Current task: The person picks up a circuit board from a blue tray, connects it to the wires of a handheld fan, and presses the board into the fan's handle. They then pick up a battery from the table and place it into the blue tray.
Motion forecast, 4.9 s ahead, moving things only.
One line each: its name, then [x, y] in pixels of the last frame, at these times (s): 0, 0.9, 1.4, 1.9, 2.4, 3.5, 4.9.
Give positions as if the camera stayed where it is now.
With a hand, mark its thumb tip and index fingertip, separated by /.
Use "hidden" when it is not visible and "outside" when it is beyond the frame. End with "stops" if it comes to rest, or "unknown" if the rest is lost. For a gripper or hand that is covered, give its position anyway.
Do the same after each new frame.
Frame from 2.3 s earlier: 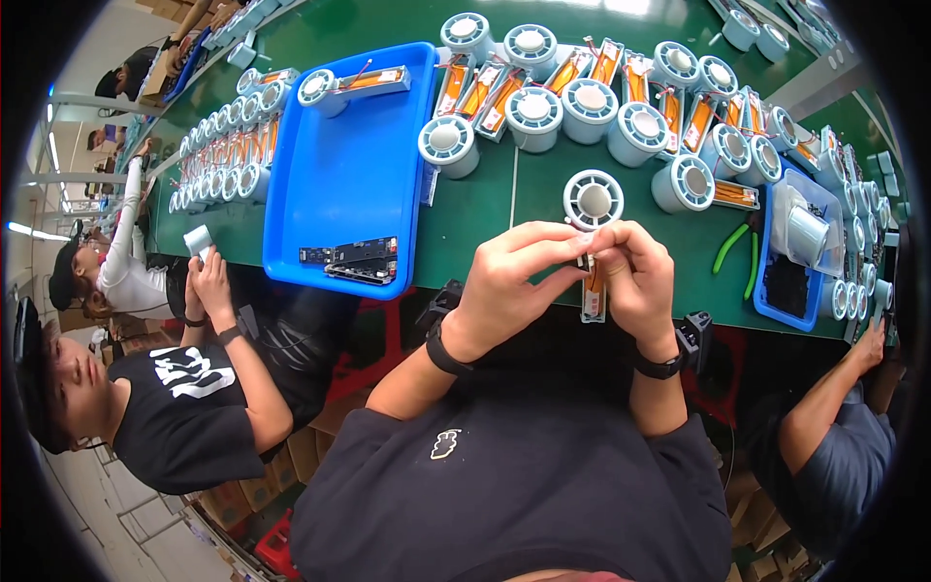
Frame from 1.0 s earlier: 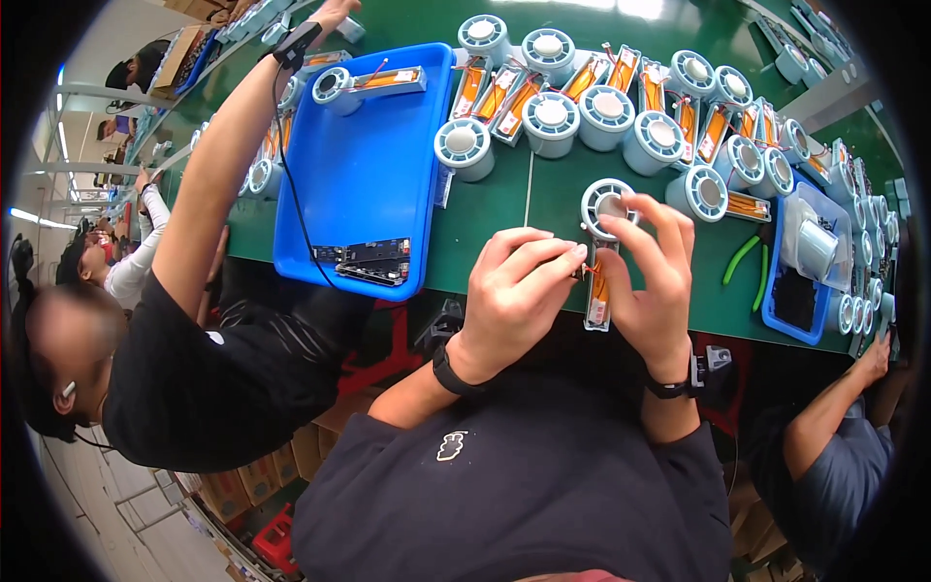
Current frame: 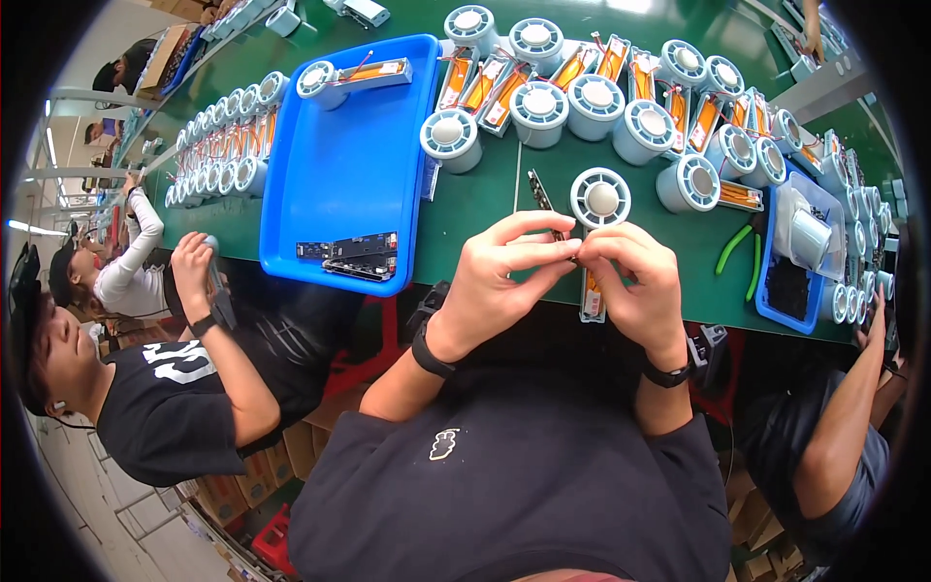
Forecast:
light blue handheld fan: [598, 221] [593, 215] [581, 218] [599, 221] [601, 216] [596, 221] [602, 268]
narrow black circuit board: [545, 204] [540, 187] [523, 188] [546, 194] [562, 200] [552, 209] [656, 264]
left hand: [563, 266]/[582, 242] [553, 254]/[567, 236] [537, 256]/[548, 231] [559, 261]/[569, 231] [579, 265]/[583, 238] [570, 268]/[577, 255] [637, 247]/[650, 230]
right hand: [587, 252]/[586, 248] [572, 251]/[574, 217] [561, 255]/[553, 217] [586, 247]/[582, 218] [590, 249]/[588, 241] [591, 278]/[581, 226] [645, 287]/[629, 258]

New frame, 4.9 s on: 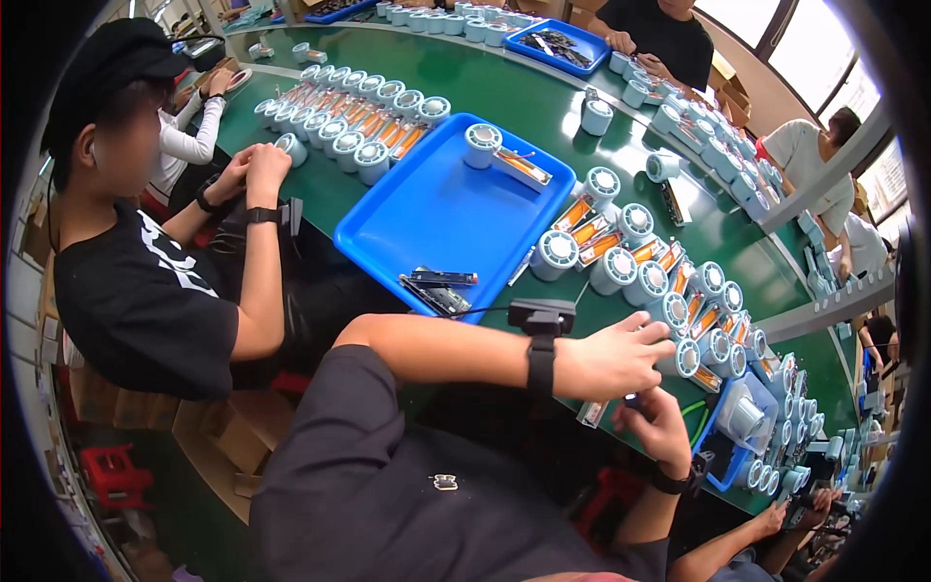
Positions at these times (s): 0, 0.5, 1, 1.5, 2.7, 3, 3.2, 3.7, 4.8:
light blue handheld fan: [601, 390] [638, 361] [650, 353] [646, 354] [638, 345] [640, 347] [637, 349] [640, 348] [592, 149]
light blue handheld fan: [502, 156] [502, 156] [502, 156] [502, 156] [502, 156] [502, 156] [502, 156] [502, 156] [563, 315]
narrow black circuit board: [636, 402] [641, 382] [633, 385] [633, 385] [640, 389] [637, 389] [628, 394] [630, 392] [614, 155]
left hand: [632, 383]/[645, 376] [618, 390]/[620, 381] [613, 371]/[615, 366] [597, 374]/[606, 369] [606, 377]/[612, 367] [606, 375]/[610, 368] [607, 373]/[611, 369] [607, 376]/[610, 370] [553, 301]/[573, 301]
right hand: [622, 415]/[617, 392] [627, 391]/[636, 370] [625, 399]/[629, 373] [619, 397]/[632, 372] [625, 393]/[636, 374] [621, 396]/[635, 375] [616, 398]/[625, 373] [625, 402]/[625, 375] [647, 398]/[640, 392]

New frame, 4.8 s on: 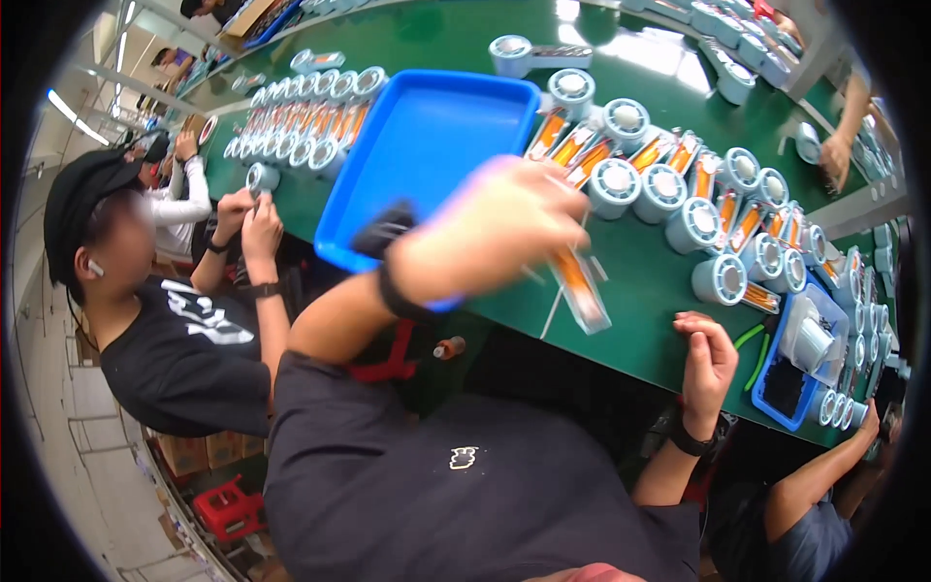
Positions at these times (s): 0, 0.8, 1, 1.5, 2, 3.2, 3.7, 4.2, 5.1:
light blue handheld fan: [564, 259] [614, 287] stops
narrow black circuit board: hidden [450, 249] [557, 317] [584, 313] [583, 311] [567, 317] [586, 309] [593, 314] [577, 312]
left hand: [547, 247]/[570, 241] [454, 266]/[456, 247] [564, 327]/[566, 319] [585, 317]/[596, 298] [587, 322]/[598, 294] [586, 331]/[591, 295] [586, 322]/[600, 290] [586, 325]/[603, 296] [593, 322]/[607, 302]
right hand: [692, 334]/[683, 327] [605, 340]/[637, 293] [598, 331]/[599, 310] [602, 311]/[603, 297] [604, 311]/[604, 298] [633, 326]/[635, 324] [608, 308]/[607, 300] [613, 316]/[613, 303] [602, 324]/[600, 309]

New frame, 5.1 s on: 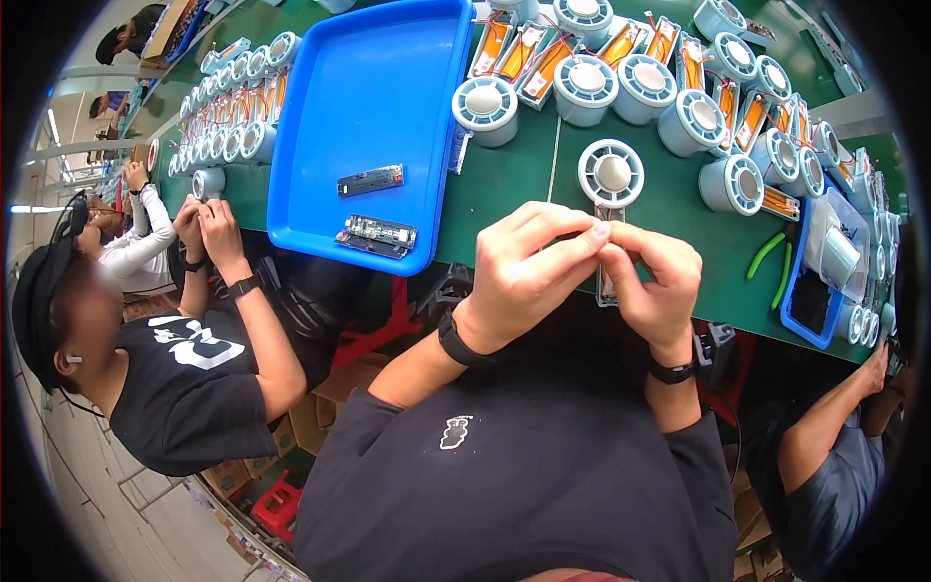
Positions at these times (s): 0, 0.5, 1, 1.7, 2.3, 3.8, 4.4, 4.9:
light blue handheld fan: [610, 205] [601, 182] [609, 210] [611, 205] [603, 202] [608, 210] [607, 206] [606, 200]
narrow black circuit board: [572, 242] [560, 242] [561, 182] [561, 171] [559, 174] [565, 199] [568, 186] [604, 294]
left hand: [594, 250]/[606, 227] [552, 248]/[565, 221] [577, 246]/[593, 218] [578, 236]/[598, 219] [578, 239]/[592, 227] [586, 262]/[595, 230] [590, 247]/[603, 235] [611, 257]/[617, 233]
right hand: [604, 251]/[599, 234] [590, 216]/[585, 202] [603, 234]/[596, 228] [605, 228]/[596, 189] [603, 259]/[589, 205] [603, 252]/[603, 235] [611, 262]/[598, 232] [620, 282]/[616, 271]

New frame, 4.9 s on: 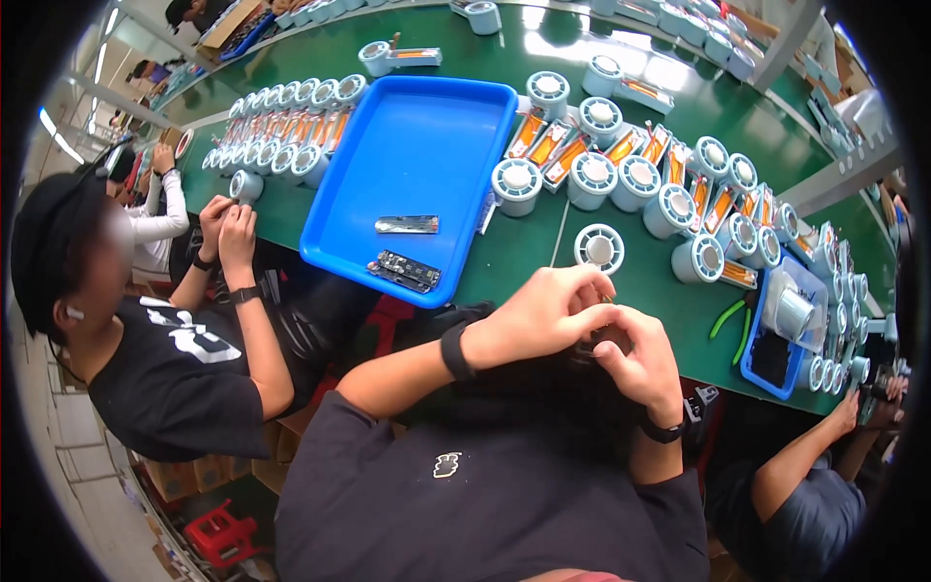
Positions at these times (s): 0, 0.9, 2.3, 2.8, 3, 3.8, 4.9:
light blue handheld fan: [596, 271] [603, 308] [625, 290] [620, 290] [623, 295] [631, 287] [602, 284]
narrow black circuit board: [588, 346] [636, 308] [642, 298] [643, 301] [647, 302] [643, 305] [616, 316]
left hand: [596, 315]/[602, 296] [615, 301]/[618, 290] [611, 297]/[612, 288] [611, 294]/[612, 287] [605, 295]/[608, 287] [584, 290]/[594, 285] [587, 296]/[585, 293]
right hand: [601, 339]/[598, 330] [639, 307]/[646, 283] [626, 309]/[627, 277] [630, 305]/[631, 277] [628, 306]/[631, 280] [623, 311]/[629, 283] [631, 317]/[624, 296]

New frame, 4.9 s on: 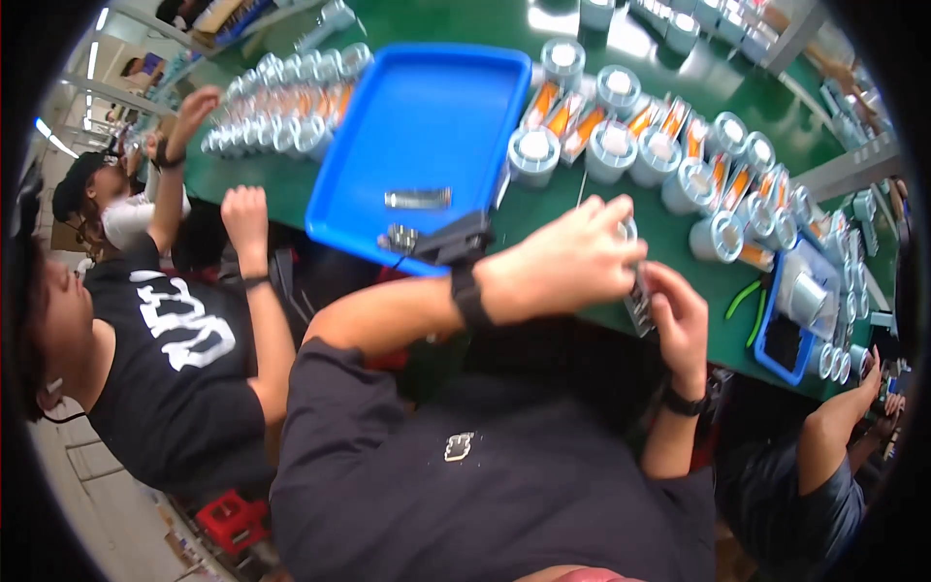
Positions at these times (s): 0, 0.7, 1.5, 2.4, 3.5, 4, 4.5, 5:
light blue handheld fan: [630, 266] [588, 26] [588, 26] hidden hidden hidden hidden hidden
light blue handheld fan: [556, 81] [556, 81] [643, 271] [648, 273] [636, 255] [650, 259] [662, 245] [654, 255]
narrow black circuit board: [640, 298] [619, 30] [619, 30] hidden hidden hidden hidden hidden
narrow black circuit board: [404, 239] [404, 239] [404, 239] [599, 259] hidden hidden hidden hidden
left hand: [604, 273]/[603, 270] [564, 70]/[531, 55] [666, 271]/[672, 210] [577, 268]/[594, 241] [608, 257]/[613, 229] [635, 274]/[653, 257] [659, 247]/[665, 245] [646, 276]/[652, 270]
right hand: [647, 295]/[640, 272] [672, 286]/[651, 280] [681, 291]/[662, 285] [665, 314]/[670, 290] [613, 268]/[622, 274] [644, 275]/[646, 281] [675, 227]/[681, 229] [652, 255]/[665, 258]

